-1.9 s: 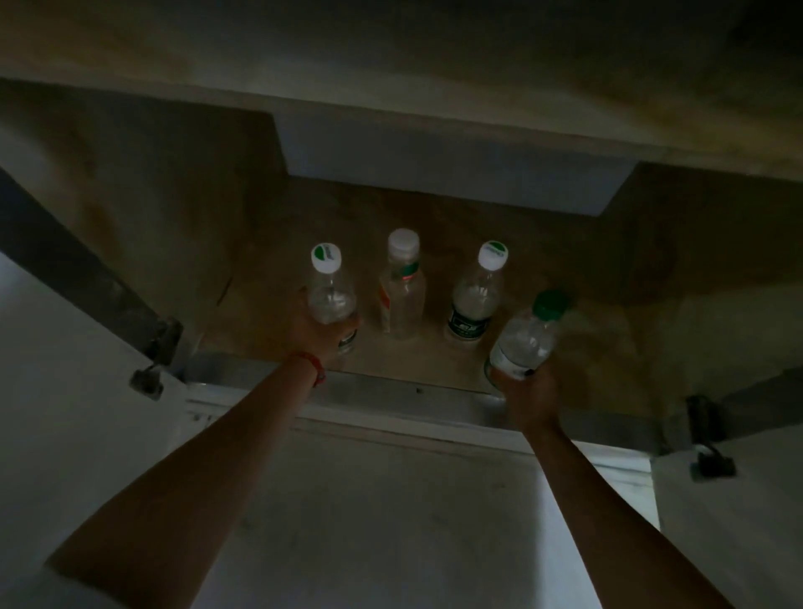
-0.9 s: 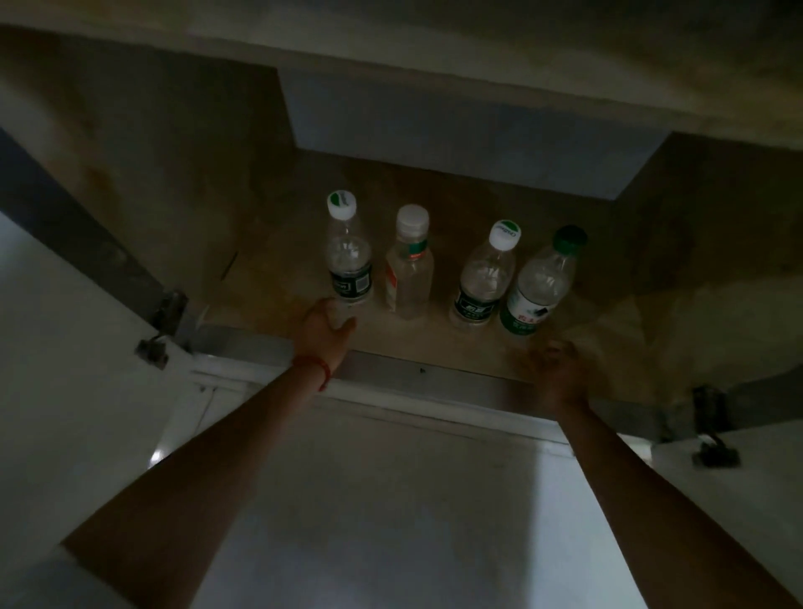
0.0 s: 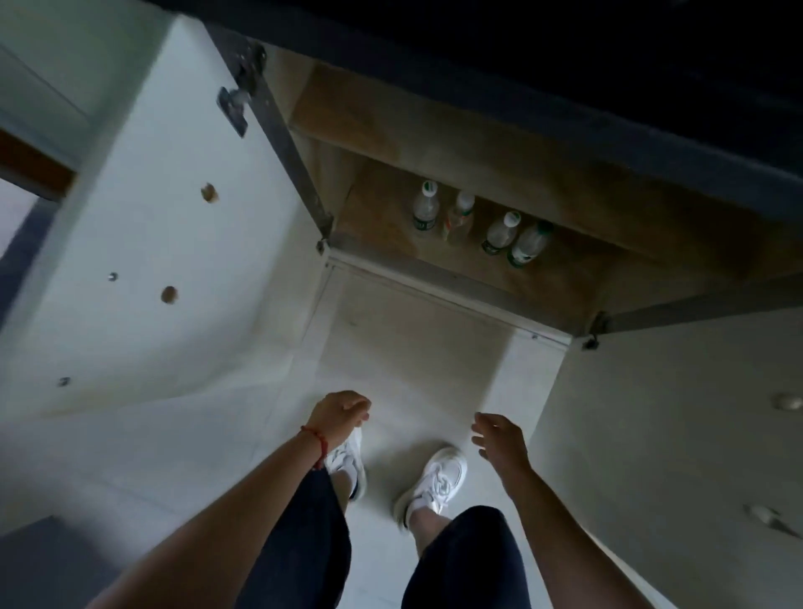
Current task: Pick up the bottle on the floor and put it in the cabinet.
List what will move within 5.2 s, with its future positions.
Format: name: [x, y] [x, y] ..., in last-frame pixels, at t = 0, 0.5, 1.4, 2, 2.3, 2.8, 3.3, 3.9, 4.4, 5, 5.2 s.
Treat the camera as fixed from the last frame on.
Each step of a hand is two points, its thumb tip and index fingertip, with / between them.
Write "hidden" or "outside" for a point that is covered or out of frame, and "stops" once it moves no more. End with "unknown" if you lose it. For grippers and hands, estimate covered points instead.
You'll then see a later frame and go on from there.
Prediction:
left hand: [367, 405]/[372, 416] [348, 483]/[346, 502] outside outside outside outside outside unknown
right hand: [472, 417]/[469, 422] [557, 545]/[546, 545] outside outside outside outside outside outside outside outside outside

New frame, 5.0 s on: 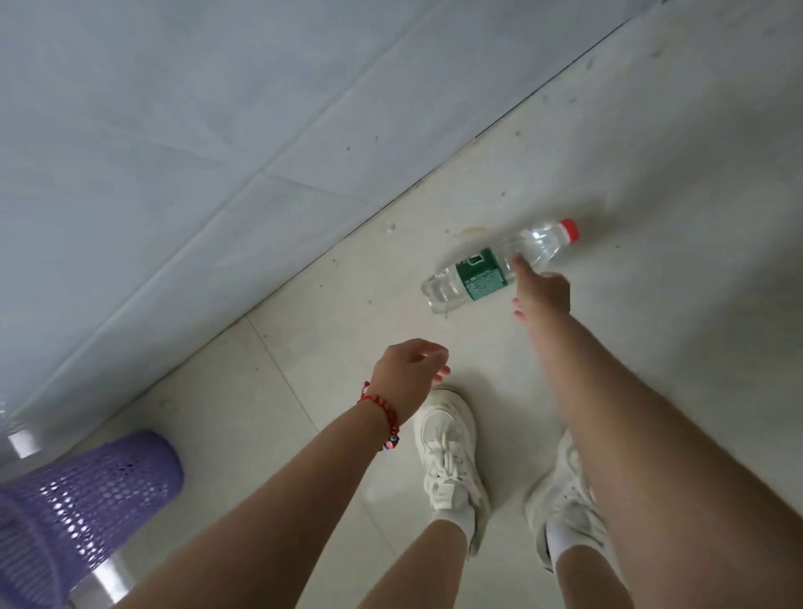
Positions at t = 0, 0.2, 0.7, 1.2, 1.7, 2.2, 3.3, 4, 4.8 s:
red-capped water bottle: [498, 266] [499, 264] [537, 332] outside hidden hidden hidden outside outside
left hand: [438, 350]/[449, 354] [419, 348]/[429, 351] [421, 355]/[432, 357] [573, 511]/[618, 530] unknown
right hand: [508, 249]/[524, 278] [492, 236]/[520, 268] [530, 308]/[566, 320] outside unknown

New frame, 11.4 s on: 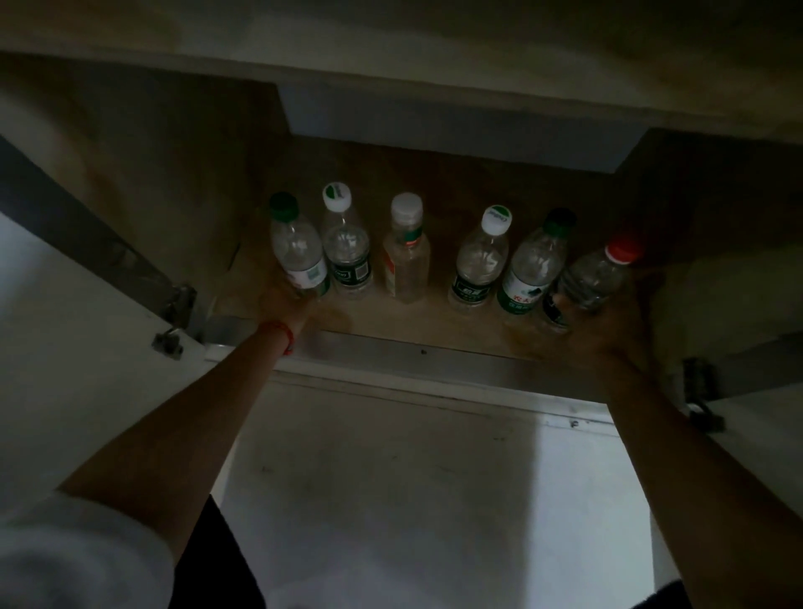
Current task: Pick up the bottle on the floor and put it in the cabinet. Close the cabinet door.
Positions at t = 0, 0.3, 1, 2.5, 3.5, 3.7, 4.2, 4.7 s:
left hand: [317, 288]/[292, 275] [325, 338]/[300, 328] outside unknown
right hand: [553, 294]/[590, 285] [587, 341]/[599, 340] outside unknown

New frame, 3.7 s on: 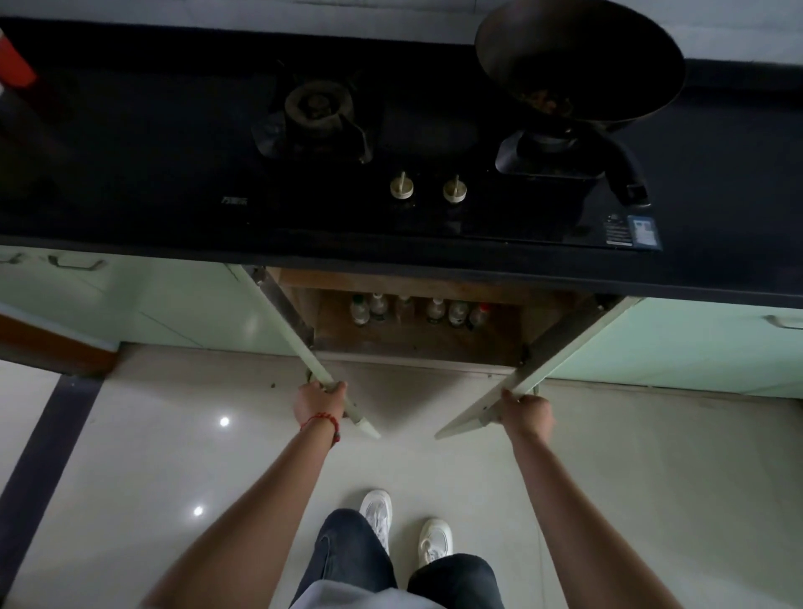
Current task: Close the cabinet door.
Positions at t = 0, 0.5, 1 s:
pale green left-hinged cabinet door: [307, 355] [330, 325] [332, 305]
pale green right-hinged cabinet door: [533, 373] [522, 350] [525, 335]
left hand: [343, 378]/[333, 393] [384, 331]/[378, 345] [392, 286]/[389, 286]
right hand: [505, 389]/[503, 403] [471, 337]/[474, 341] [464, 298]/[468, 298]

